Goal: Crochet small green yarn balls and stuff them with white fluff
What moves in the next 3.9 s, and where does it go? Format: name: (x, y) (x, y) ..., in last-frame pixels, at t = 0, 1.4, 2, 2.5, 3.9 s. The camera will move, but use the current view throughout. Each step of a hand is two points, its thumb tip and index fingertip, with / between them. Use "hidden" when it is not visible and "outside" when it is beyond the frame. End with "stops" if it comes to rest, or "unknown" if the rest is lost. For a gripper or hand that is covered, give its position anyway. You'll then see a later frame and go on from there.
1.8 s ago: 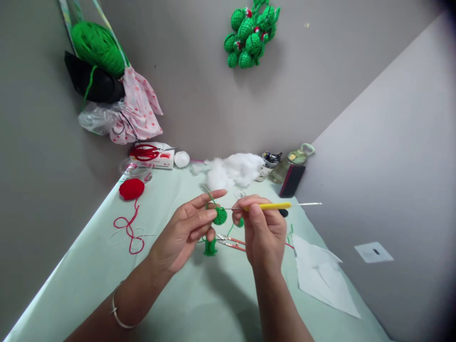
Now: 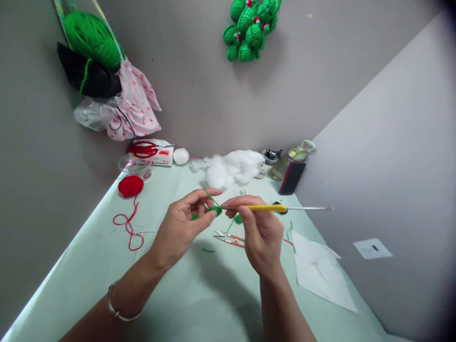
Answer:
yellow-handled crochet hook: (269, 208) (262, 195) (239, 243) (274, 204) (264, 232)
loose ball of green yarn: (195, 218) (208, 233) (209, 232) (210, 231) (191, 216)
right hand: (242, 207)/(230, 207) (250, 195)/(240, 203) (228, 214)/(217, 210) (249, 201)/(237, 202) (234, 219)/(223, 218)

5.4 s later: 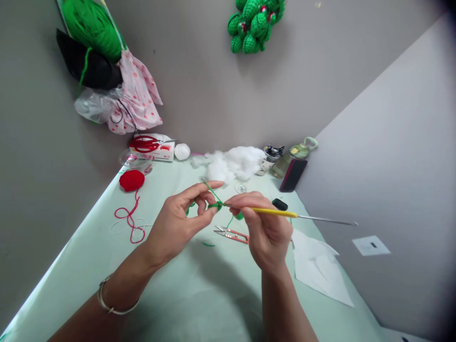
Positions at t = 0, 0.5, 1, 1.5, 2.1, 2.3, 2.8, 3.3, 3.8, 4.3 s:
yellow-handled crochet hook: (278, 213) (269, 222) (280, 205) (270, 200) (269, 203) (270, 195) (279, 205) (238, 260) (276, 212) (275, 204)
small green crochet piece: (215, 206) (217, 204) (217, 209) (223, 216) (225, 218) (223, 215) (215, 210) (219, 205) (222, 212) (220, 213)
loose ball of green yarn: hidden hidden hidden hidden hidden hidden (197, 216) (198, 224) (199, 233) (179, 301)
left hand: (216, 207)/(222, 185) (218, 207)/(223, 186) (218, 205)/(222, 186) (222, 211)/(220, 174) (228, 212)/(223, 174) (225, 213)/(222, 175) (220, 208)/(217, 174) (224, 205)/(216, 174) (225, 207)/(225, 181) (222, 203)/(227, 187)
right hand: (245, 209)/(232, 208) (233, 212)/(221, 211) (251, 201)/(238, 202) (244, 199)/(232, 200) (237, 202)/(230, 202) (247, 197)/(242, 200) (247, 204)/(238, 206) (226, 216)/(211, 214) (244, 204)/(236, 205) (246, 199)/(238, 200)

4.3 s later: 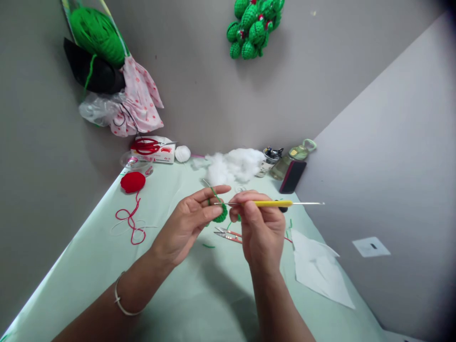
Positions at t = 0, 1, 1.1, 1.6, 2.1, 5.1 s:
yellow-handled crochet hook: (274, 203) (159, 229) (136, 256) outside outside outside
small green crochet piece: (220, 213) (126, 268) (90, 316) outside outside outside
loose ball of green yarn: (189, 249) (160, 292) (165, 298) (211, 264) stops
left hand: (223, 203)/(227, 187) (142, 243)/(134, 262) (115, 277)/(108, 288) outside outside outside
right hand: (245, 199)/(238, 200) (155, 312)/(156, 234) (167, 324)/(160, 273) (279, 208)/(275, 199) (234, 187)/(232, 184) (213, 250)/(216, 236)

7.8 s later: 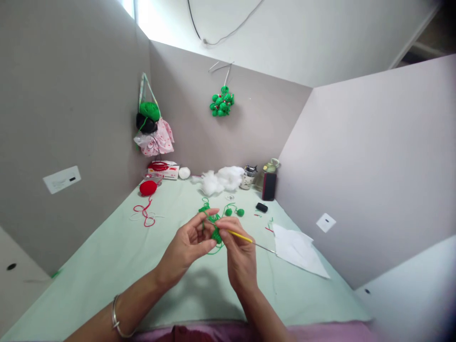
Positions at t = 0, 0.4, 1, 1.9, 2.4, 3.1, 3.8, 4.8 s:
yellow-handled crochet hook: (242, 237) (239, 239) (248, 234) (246, 248) (243, 250) (242, 241) (244, 246) (242, 265)
small green crochet piece: (217, 236) (214, 238) (226, 236) (209, 251) (206, 253) (199, 250) (204, 249) (200, 250)
left hand: (218, 241)/(218, 212) (214, 234)/(214, 210) (225, 237)/(224, 214) (210, 250)/(211, 220) (207, 253)/(205, 217) (203, 250)/(205, 224) stops
right hand: (221, 230)/(217, 227) (220, 229)/(215, 228) (228, 227)/(225, 224) (225, 241)/(217, 241) (221, 243)/(214, 245) (227, 239)/(216, 246) (225, 241)/(215, 240) (219, 255)/(207, 256)

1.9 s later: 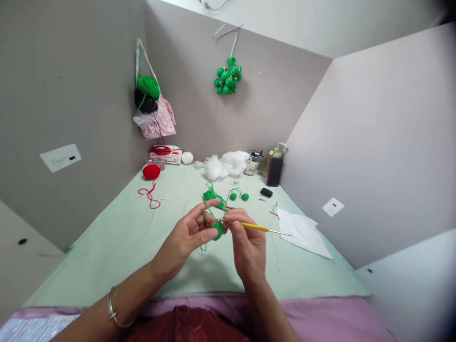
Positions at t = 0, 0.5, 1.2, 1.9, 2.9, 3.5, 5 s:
yellow-handled crochet hook: (256, 227) (254, 229) (253, 221) (255, 226) (255, 244) (250, 235) (255, 247)
small green crochet piece: (217, 230) (214, 233) (207, 229) (212, 228) (208, 230) (213, 232) (209, 231)
left hand: (219, 229)/(218, 201) (216, 232)/(212, 198) (212, 229)/(212, 204) (214, 228)/(214, 203) (213, 228)/(211, 203) (218, 228)/(217, 205) (214, 231)/(217, 210)
right hand: (234, 221)/(226, 220) (230, 222)/(223, 225) (236, 219)/(224, 225) (234, 221)/(224, 220) (228, 235)/(215, 235) (223, 229)/(214, 225) (230, 236)/(217, 238)

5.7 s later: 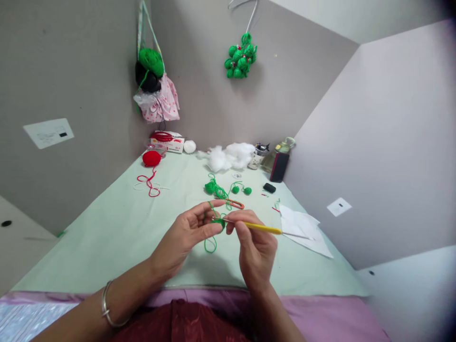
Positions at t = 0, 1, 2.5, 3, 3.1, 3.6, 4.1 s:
yellow-handled crochet hook: (265, 228) (302, 173) (238, 225) stops
small green crochet piece: (219, 225) (226, 215) (228, 197) (218, 199) (220, 198) (214, 198) (205, 201)
left hand: (225, 223)/(226, 202) (234, 215)/(233, 213) (228, 217)/(227, 207) (220, 200)/(218, 195) (219, 200)/(217, 196) (213, 199)/(216, 197) (201, 204)/(206, 202)
right hand: (235, 221)/(225, 220) (285, 166)/(280, 169) (236, 195)/(230, 197) (225, 198)/(223, 188) (221, 199)/(215, 194) (217, 201)/(216, 213) (217, 169)/(218, 168)

